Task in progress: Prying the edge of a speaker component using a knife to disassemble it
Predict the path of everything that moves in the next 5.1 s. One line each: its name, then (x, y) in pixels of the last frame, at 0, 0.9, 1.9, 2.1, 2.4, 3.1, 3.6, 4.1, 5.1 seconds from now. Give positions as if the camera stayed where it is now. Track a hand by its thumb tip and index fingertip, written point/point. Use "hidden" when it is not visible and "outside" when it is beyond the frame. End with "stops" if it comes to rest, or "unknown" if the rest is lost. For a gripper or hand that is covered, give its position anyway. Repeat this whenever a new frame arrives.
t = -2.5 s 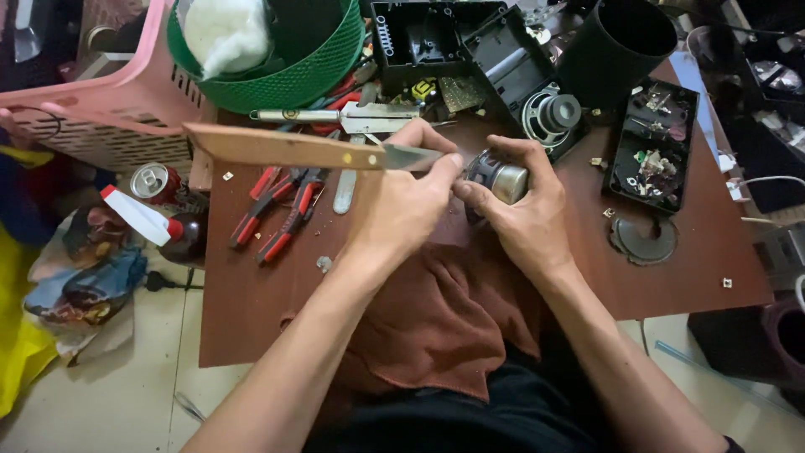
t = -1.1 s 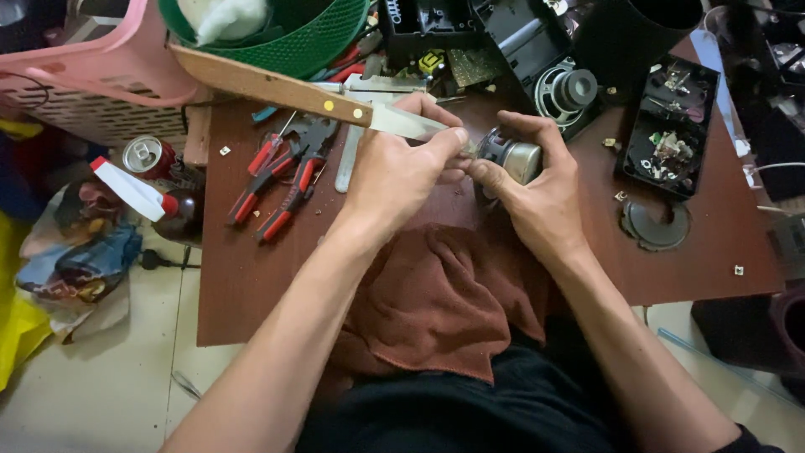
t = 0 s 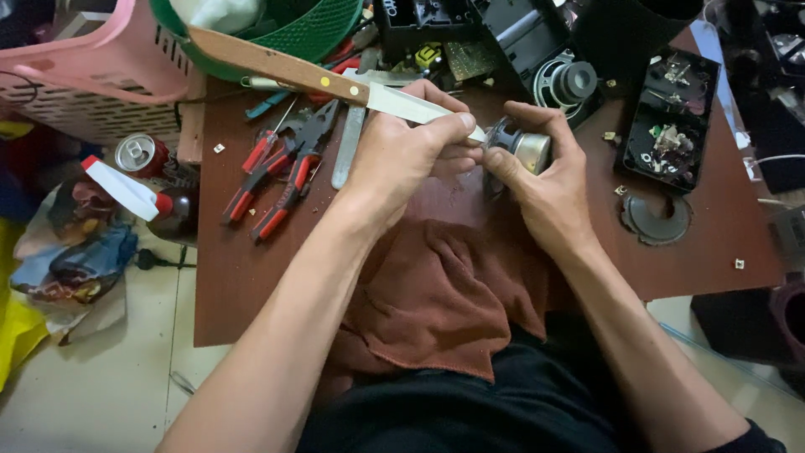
wooden-handled knife: (345, 89) (351, 139) (336, 130) (351, 142) (354, 141) (352, 103) (357, 99) (351, 116) (307, 115)
small round speaker driver: (517, 152) (511, 154) (512, 153) (510, 154) (509, 155) (506, 156) (504, 156) (499, 159) (474, 168)
left hand: (471, 121)/(461, 114) (464, 128)/(460, 138) (459, 126)/(453, 120) (461, 123)/(461, 115) (467, 129)/(466, 121) (460, 128)/(459, 124) (459, 116)/(455, 121) (459, 118)/(450, 129) (409, 136)/(422, 131)
right hand: (487, 150)/(510, 110) (475, 155)/(505, 113) (471, 156)/(509, 103) (469, 158)/(507, 107) (467, 158)/(506, 106) (466, 160)/(503, 107) (467, 155)/(497, 115) (464, 159)/(496, 118) (441, 189)/(469, 146)

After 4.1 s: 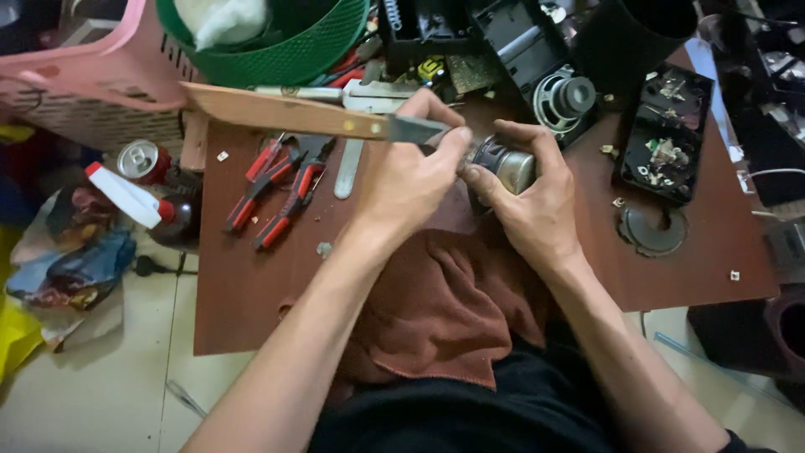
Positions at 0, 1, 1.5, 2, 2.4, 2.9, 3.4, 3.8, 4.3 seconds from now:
wooden-handled knife: (357, 125) (313, 123) (327, 88) (335, 84) (342, 81) (339, 73) (354, 55) (367, 54) (348, 70)
small round speaker driver: (502, 169) (477, 177) (478, 178) (483, 176) (487, 173) stops
left hand: (463, 128)/(454, 139) (413, 145)/(426, 140) (428, 149)/(429, 147) (434, 144)/(432, 141) (439, 143)/(438, 141) (457, 139)/(451, 137) (452, 140)/(449, 139) (452, 143)/(451, 142) (448, 138)/(443, 138)
right hand: (467, 169)/(499, 129) (443, 197)/(471, 156) (448, 192)/(476, 159) (454, 188)/(479, 157) (459, 185)/(482, 156) stops

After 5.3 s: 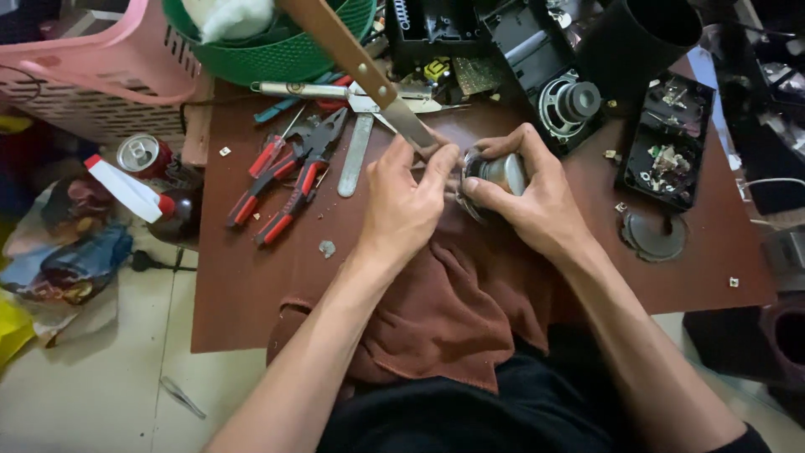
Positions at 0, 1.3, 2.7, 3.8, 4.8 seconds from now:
wooden-handled knife: (369, 76) (376, 105) (372, 122) (329, 120) (444, 149)
left hand: (455, 149)/(452, 149) (452, 163)/(446, 165) (442, 157)/(440, 160) (446, 148)/(441, 153) (491, 156)/(484, 181)
right hand: (465, 188)/(486, 155) (459, 189)/(484, 159) (464, 183)/(489, 157) (476, 175)/(515, 145) (478, 187)/(529, 167)

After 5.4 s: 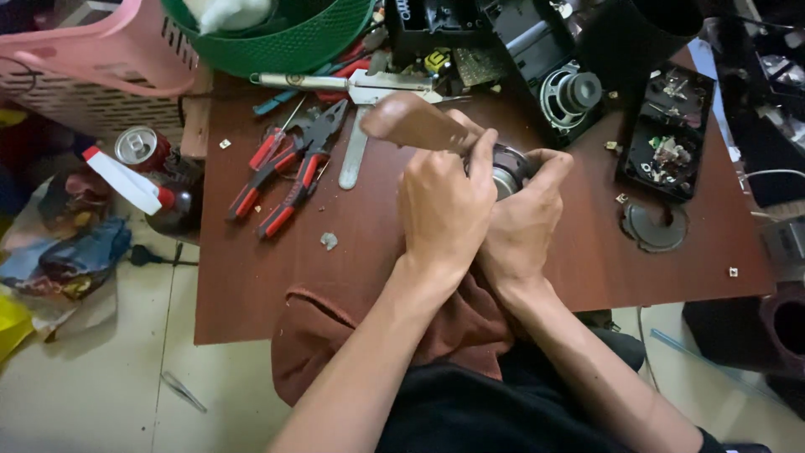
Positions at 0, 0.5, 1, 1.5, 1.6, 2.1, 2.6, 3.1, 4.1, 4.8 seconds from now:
wooden-handled knife: (436, 132) (431, 100) (421, 91) (440, 156) (420, 144) (469, 159) (417, 158) (435, 174) (395, 187) (439, 219)
left hand: (491, 139)/(479, 151) (489, 133)/(477, 142) (490, 129)/(479, 142) (516, 138)/(504, 152) (498, 131)/(482, 167) (497, 141)/(489, 148) (482, 134)/(476, 151) (497, 141)/(481, 151) (464, 141)/(456, 154) (505, 150)/(485, 160)
right hand: (474, 173)/(531, 154) (487, 175)/(530, 159) (492, 175)/(529, 156) (501, 165)/(531, 156) (493, 172)/(528, 155) (493, 167)/(528, 156) (485, 166)/(524, 154) (494, 162)/(522, 155) (476, 173)/(518, 152) (495, 164)/(522, 155)

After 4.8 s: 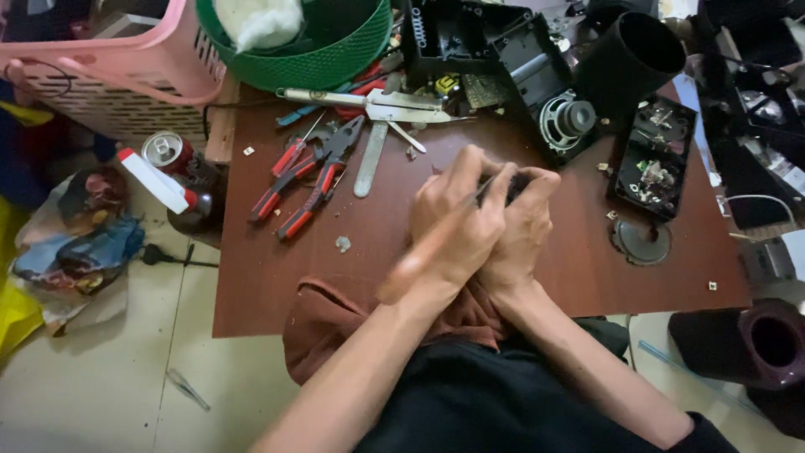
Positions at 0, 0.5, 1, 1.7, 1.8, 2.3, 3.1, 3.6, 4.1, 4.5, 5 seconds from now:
wooden-handled knife: (450, 226) (451, 230) (448, 238) (412, 193) (370, 179) (372, 137) (375, 141) (376, 140) (360, 148) (390, 140) (441, 112)
small round speaker driver: (508, 190) (509, 190) (504, 189) (513, 187) (499, 188) (502, 204) (496, 208) (494, 207) (499, 206) (503, 206) (507, 206)
left hand: (512, 167)/(494, 175) (505, 173)/(488, 176) (495, 170)/(483, 177) (510, 168)/(495, 175) (467, 154)/(454, 159) (473, 162)/(457, 166) (497, 167)/(478, 171) (499, 172)/(478, 171) (472, 158)/(459, 163) (482, 164)/(469, 165) (500, 165)/(490, 170)
right hand: (500, 180)/(525, 173) (497, 178)/(522, 176) (493, 178)/(519, 174) (494, 183)/(527, 174) (468, 192)/(526, 165) (468, 215)/(521, 178) (513, 179)/(507, 182) (511, 175)/(507, 179) (481, 195)/(509, 173) (483, 199)/(518, 181) (487, 201)/(519, 183)

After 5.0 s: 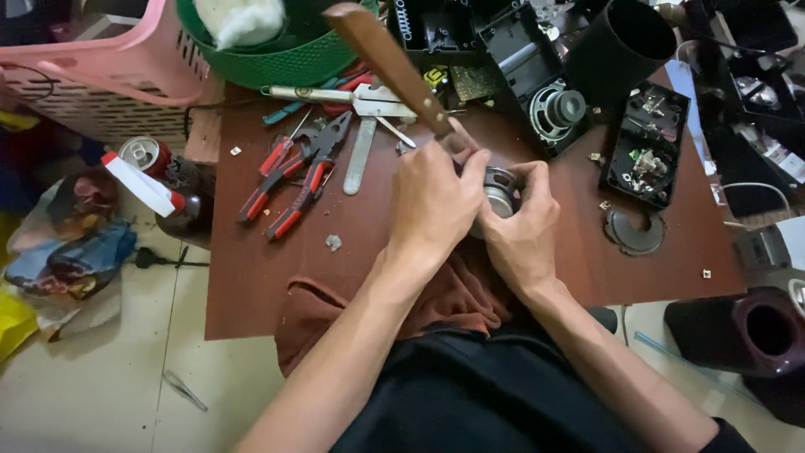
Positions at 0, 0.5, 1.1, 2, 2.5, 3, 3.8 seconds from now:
wooden-handled knife: (425, 103) (397, 94) (398, 81) (404, 72) (400, 104) (388, 107) (377, 105)
left hand: (486, 156)/(477, 161) (473, 151)/(463, 157) (478, 153)/(470, 150) (471, 157)/(458, 155) (485, 155)/(470, 156) (479, 145)/(460, 162) (473, 144)/(469, 150)

